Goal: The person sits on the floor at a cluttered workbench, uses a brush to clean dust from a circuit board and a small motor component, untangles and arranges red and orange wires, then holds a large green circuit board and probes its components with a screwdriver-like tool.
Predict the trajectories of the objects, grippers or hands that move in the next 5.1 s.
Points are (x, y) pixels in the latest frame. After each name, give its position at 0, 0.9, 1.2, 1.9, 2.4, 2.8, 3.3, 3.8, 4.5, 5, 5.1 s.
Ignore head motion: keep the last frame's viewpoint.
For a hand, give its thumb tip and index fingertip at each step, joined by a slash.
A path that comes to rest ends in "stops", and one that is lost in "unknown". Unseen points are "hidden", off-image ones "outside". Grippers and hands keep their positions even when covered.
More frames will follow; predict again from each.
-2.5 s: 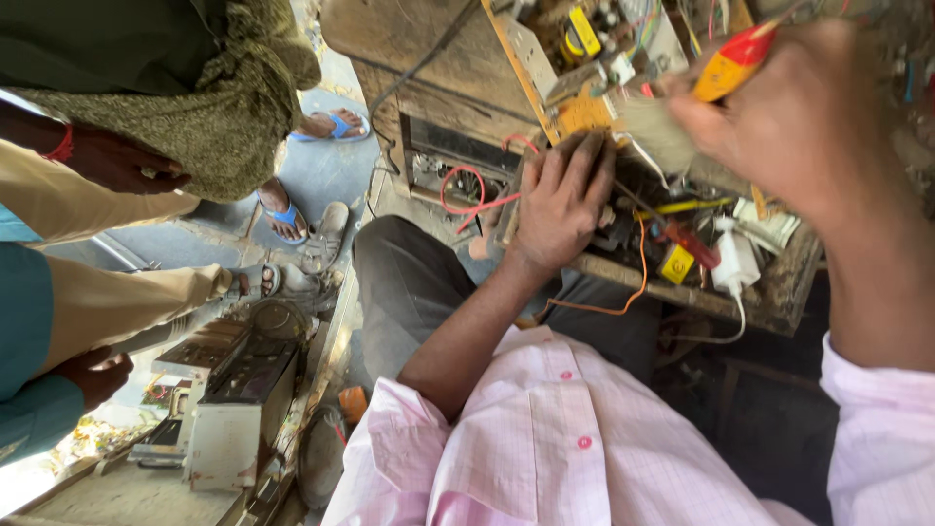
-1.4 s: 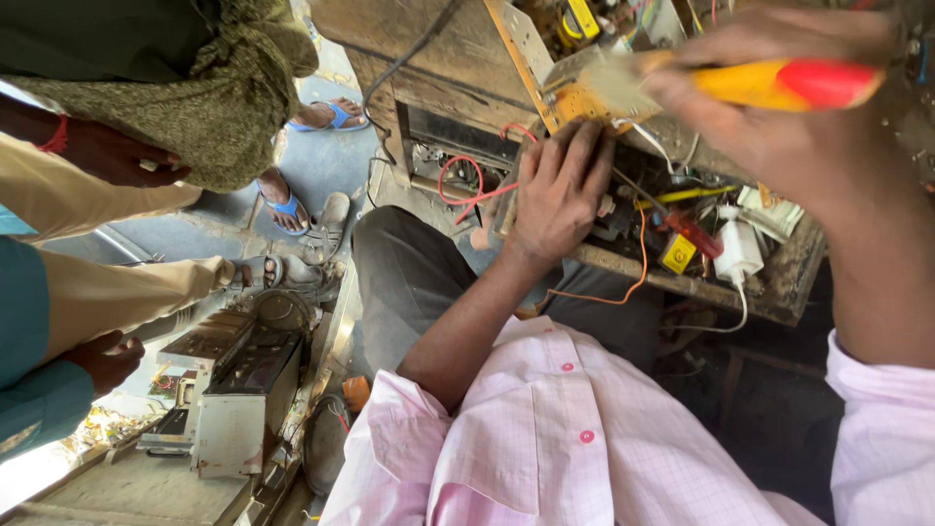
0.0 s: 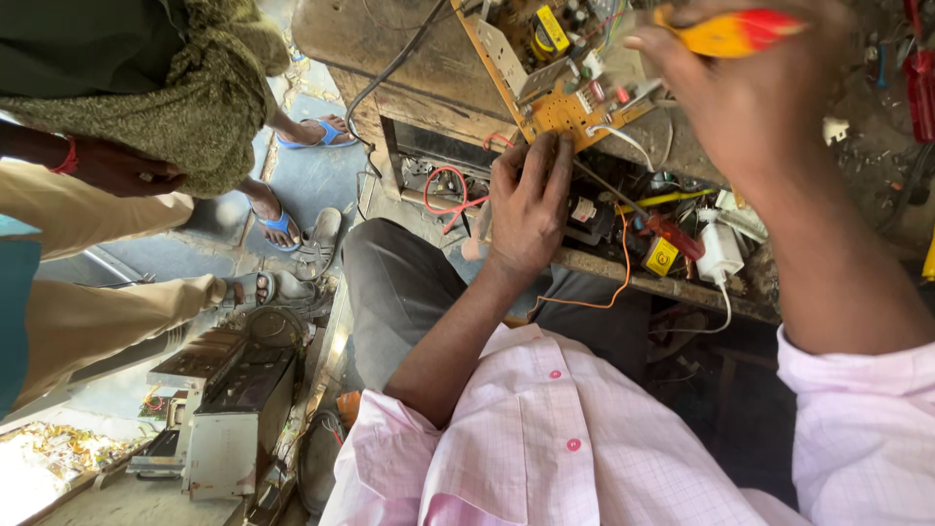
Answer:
paintbrush with yellow and red handle: (690, 37) (667, 65) (691, 90) (703, 140) (691, 133) (651, 125) (768, 187) (649, 267) (678, 250) (677, 237) (675, 239)
left hand: (558, 186)/(565, 136) (558, 185)/(563, 135) (557, 186)/(563, 135) (559, 186)/(563, 135) (560, 190)/(562, 139) (558, 185)/(560, 136) (551, 185)/(548, 135) (564, 175)/(541, 133) (585, 167)/(560, 129) (583, 155)/(542, 104) (578, 158)/(539, 109)
right hand: (649, 59)/(681, 49) (631, 89)/(693, 84) (641, 102)/(680, 100) (645, 127)/(683, 132) (654, 109)/(685, 112) (623, 128)/(661, 126) (723, 165)/(760, 177) (658, 261)/(655, 237) (671, 245)/(688, 207) (668, 234)/(680, 202) (663, 236)/(676, 206)

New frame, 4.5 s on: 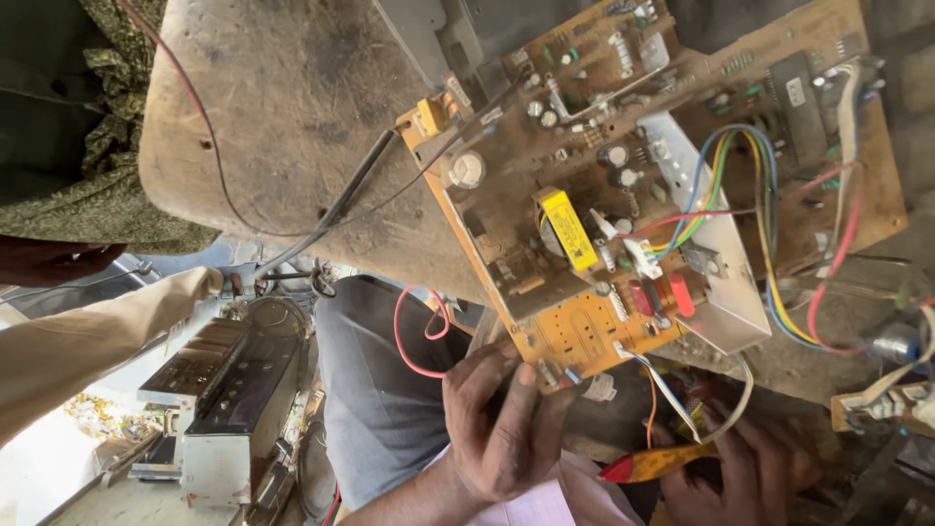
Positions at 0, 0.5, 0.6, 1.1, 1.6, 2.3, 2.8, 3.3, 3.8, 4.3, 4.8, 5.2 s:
paintbrush with yellow and red handle: (687, 456) (688, 439) (685, 437) (672, 464) (669, 475) (710, 464) outside (691, 446) (575, 282) (654, 359) (834, 273) (854, 308)
left hand: (566, 384)/(527, 367) (565, 371)/(502, 336) (559, 370)/(499, 335) (556, 412)/(489, 368) (571, 440)/(499, 388) (597, 401)/(526, 347) (587, 387)/(547, 348) (552, 380)/(542, 354) (573, 399)/(543, 362) (575, 393)/(549, 355) (573, 392)/(547, 358) (570, 397)/(544, 361)
right hand: (680, 436)/(709, 402) (678, 425)/(698, 402) (671, 420)/(693, 402) (661, 445)/(690, 423) (657, 443)/(697, 425) (706, 444)/(721, 428) outside (621, 451)/(685, 444) (528, 290)/(596, 269) (590, 333)/(647, 324) (697, 249)/(772, 251) (703, 293)/(746, 267)

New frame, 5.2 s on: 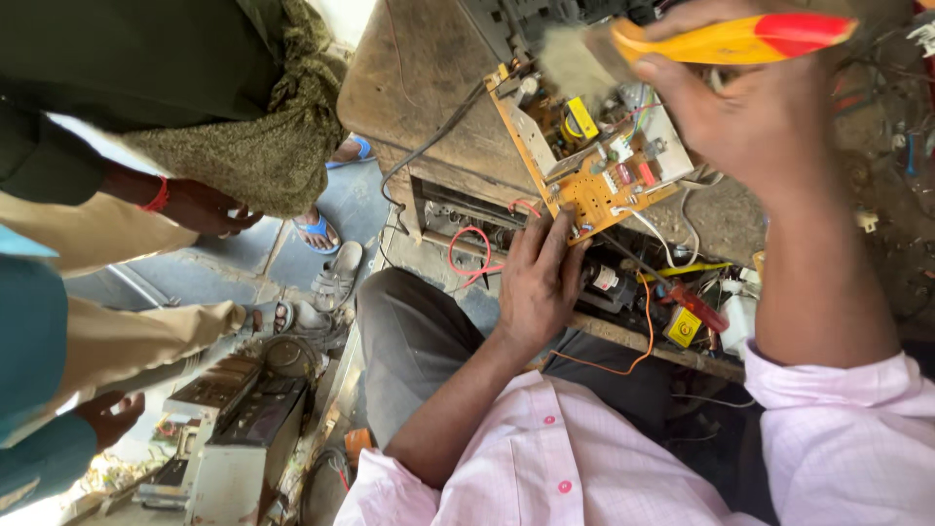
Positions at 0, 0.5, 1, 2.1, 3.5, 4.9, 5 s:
paintbrush with yellow and red handle: (679, 47) (618, 50) (657, 65) (757, 55) (692, 172) (744, 325) (744, 325)
left hand: (583, 246)/(567, 205) (583, 243)/(568, 205) (583, 245)/(567, 203) (583, 245)/(566, 203) (579, 243)/(559, 210) (460, 311)/(420, 287) (469, 310)/(433, 285)
right hand: (636, 60)/(646, 41) (625, 75)/(638, 57) (644, 66)/(649, 47) (770, 67)/(794, 40) (672, 173)/(682, 168) (610, 302)/(621, 259) (610, 302)/(618, 258)

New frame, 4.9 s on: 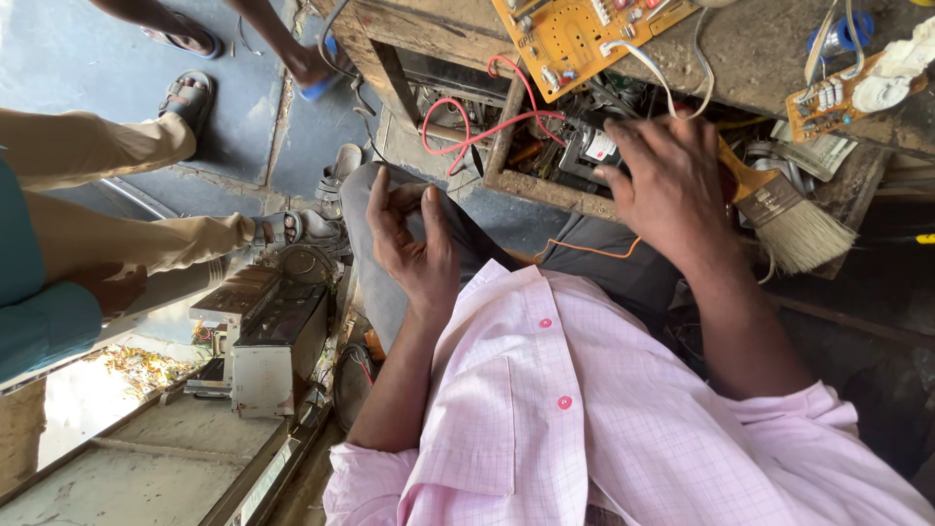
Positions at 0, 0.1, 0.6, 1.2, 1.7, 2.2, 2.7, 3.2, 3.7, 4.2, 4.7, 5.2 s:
black flyback transformer with red and orange wires: (595, 152) (595, 151) (581, 185) (496, 188) (489, 180) (485, 182) (498, 177) (511, 161) (582, 146) (667, 23) (654, 49) (673, 28)
left hand: (430, 194)/(382, 169) (440, 192)/(397, 166) (528, 222)/(516, 185) (449, 171)/(488, 176) (461, 162)/(485, 158) (487, 158)/(485, 139) (493, 138)/(489, 155) (548, 147)/(488, 135) (605, 149)/(550, 86) (556, 315)/(562, 281) (563, 109)/(554, 50) (591, 152)/(513, 49)
right hand: (601, 176)/(613, 123) (601, 176)/(611, 123) (583, 200)/(606, 156) (530, 220)/(554, 160) (531, 203)/(539, 158) (533, 214)/(532, 155) (543, 209)/(540, 150) (500, 233)/(529, 134) (557, 176)/(585, 95) (674, 91)/outside (673, 100)/(686, 3) (698, 76)/outside

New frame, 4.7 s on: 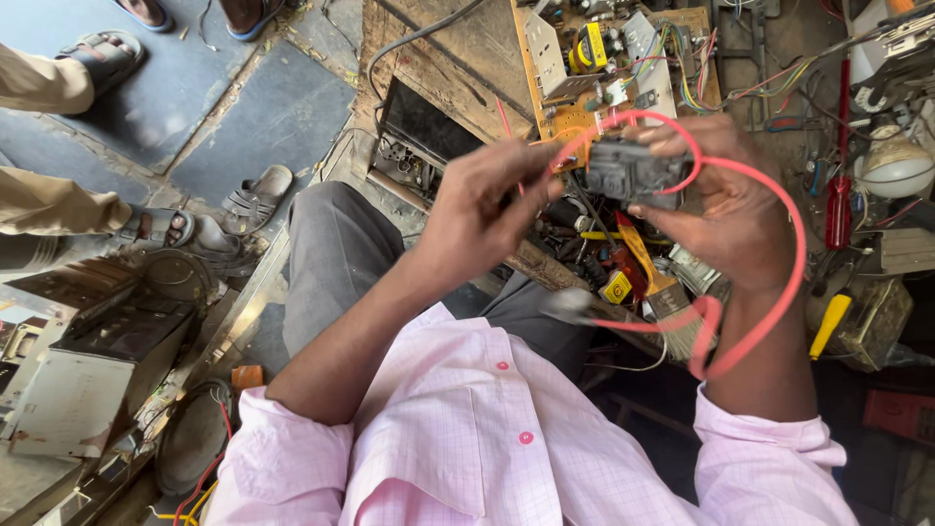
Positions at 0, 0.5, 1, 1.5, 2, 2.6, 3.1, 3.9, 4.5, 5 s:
black flyback transformer with red and orange wires: (636, 172) (649, 164) (633, 188) (614, 195) (594, 202) (628, 140) (652, 93) (664, 81) (664, 83) (652, 96)
left hand: (563, 192)/(565, 149) (568, 232)/(539, 136) (542, 141)/(540, 92) (689, 200)/(698, 143) (664, 308)/(713, 248) (572, 208)/(556, 182) (594, 172)/(607, 162) (594, 161)/(609, 152) (605, 161)/(620, 152) (607, 170)/(617, 162)
right hand: (628, 213)/(660, 151) (647, 202)/(686, 153) (631, 225)/(656, 179) (608, 213)/(632, 173) (636, 215)/(642, 182) (641, 171)/(671, 99) (683, 124)/(697, 43) (697, 112)/(711, 32) (699, 108)/(720, 12) (686, 128)/(693, 41)

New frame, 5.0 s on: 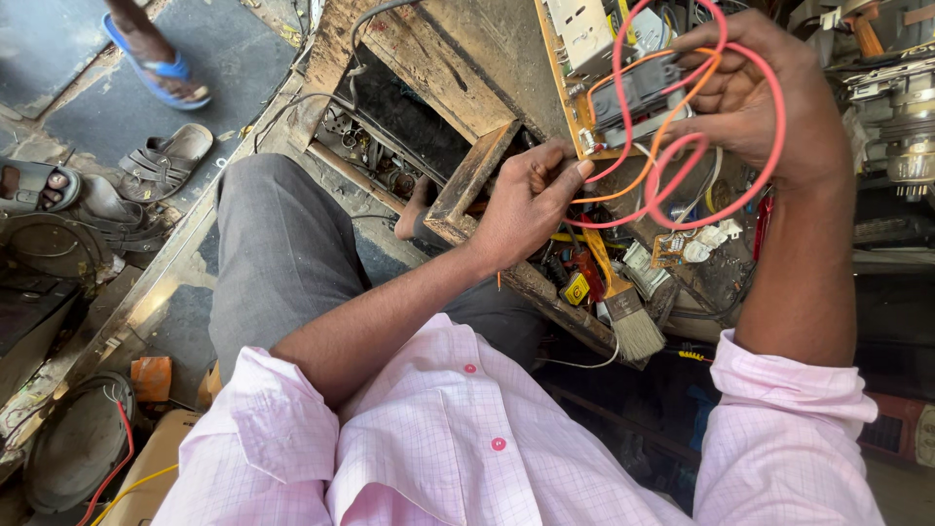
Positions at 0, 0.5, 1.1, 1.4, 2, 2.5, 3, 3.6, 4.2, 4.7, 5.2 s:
black flyback transformer with red and orange wires: (638, 98) (588, 121) (573, 138) (565, 138) (560, 144) (553, 150) (549, 145) (544, 149) (553, 148) (543, 129) (543, 127)
large orange-brown circuit board: (621, 47) (599, 63) (600, 75) (593, 76) (591, 84) (594, 87) (591, 90) (589, 92) (595, 95) (583, 84) (583, 84)
left hand: (589, 166)/(596, 160) (551, 172)/(560, 173) (549, 134)/(547, 136) (543, 137)/(535, 149) (527, 132)/(513, 156) (523, 136)/(511, 145) (520, 132)/(504, 146) (520, 137)/(503, 152) (514, 133)/(492, 154) (516, 128)/(504, 130) (521, 128)/(496, 131)
right hand: (666, 134)/(683, 49) (611, 163)/(615, 82) (583, 179)/(585, 93) (574, 185)/(575, 99) (563, 196)/(588, 85) (561, 188)/(578, 119) (551, 196)/(579, 115) (553, 188)/(564, 113) (556, 201)/(593, 129) (650, 157)/(651, 148) (654, 153)/(657, 119)

